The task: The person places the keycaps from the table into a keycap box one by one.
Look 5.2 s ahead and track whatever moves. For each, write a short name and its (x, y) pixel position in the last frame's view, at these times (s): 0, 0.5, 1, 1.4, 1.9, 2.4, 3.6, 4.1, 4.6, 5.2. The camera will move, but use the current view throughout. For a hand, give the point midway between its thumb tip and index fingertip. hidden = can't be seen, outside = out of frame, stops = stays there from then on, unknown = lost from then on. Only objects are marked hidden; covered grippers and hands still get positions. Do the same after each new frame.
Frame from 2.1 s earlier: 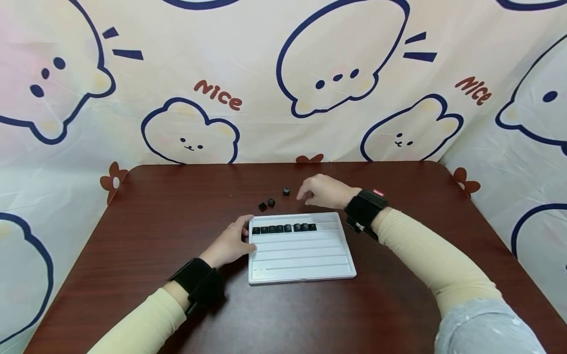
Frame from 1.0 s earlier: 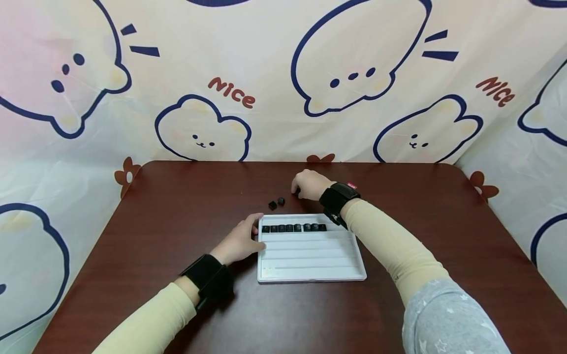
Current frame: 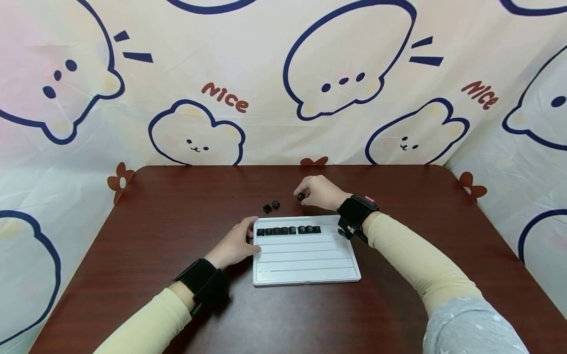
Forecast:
black keycap: (301, 197) (304, 203) (313, 209) (320, 215) (327, 224) (327, 227) stops
right hand: (308, 200) (311, 208) (320, 214) (328, 218) (334, 228) (334, 232) (334, 232) (333, 232) (332, 232) (330, 228)

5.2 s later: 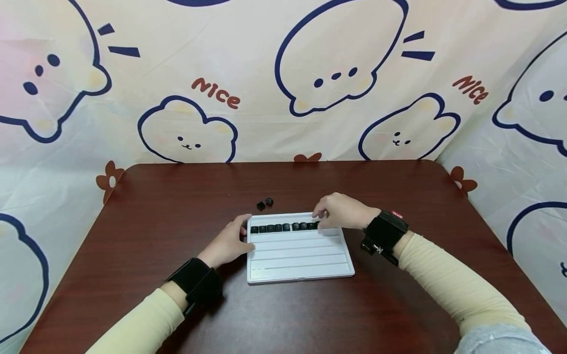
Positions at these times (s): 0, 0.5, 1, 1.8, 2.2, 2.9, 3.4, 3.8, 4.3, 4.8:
black keycap: (269, 202) (269, 202) (269, 200) (269, 201) (273, 200) (280, 201) (295, 204) (308, 207) (323, 213) (327, 222)
right hand: (324, 224) (294, 204) (277, 202) (278, 203) (282, 203) (287, 205) (303, 209) (315, 210) (331, 216) (335, 224)

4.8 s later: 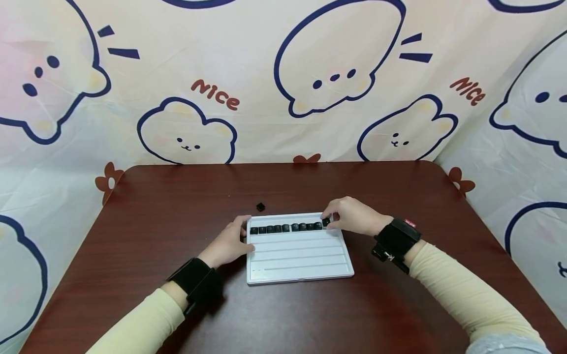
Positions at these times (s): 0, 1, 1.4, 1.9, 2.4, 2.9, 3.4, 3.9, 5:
right hand: (334, 225) (332, 227) (333, 226) (333, 226) (334, 226) (334, 224) (312, 208) (284, 203) (267, 207)

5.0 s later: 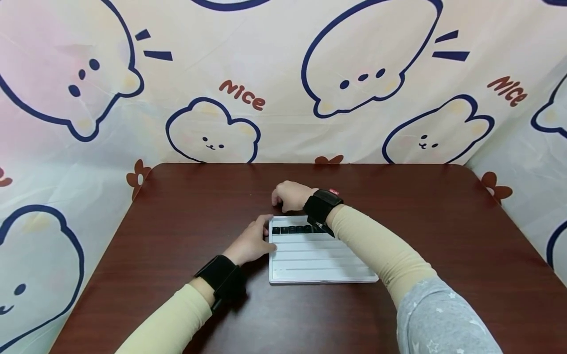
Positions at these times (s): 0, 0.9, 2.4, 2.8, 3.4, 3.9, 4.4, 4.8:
black keycap: (281, 205) (291, 204) (342, 207) (349, 211) (357, 225) stops
right hand: (289, 208) (299, 206) (351, 209) (358, 213) (365, 226) stops

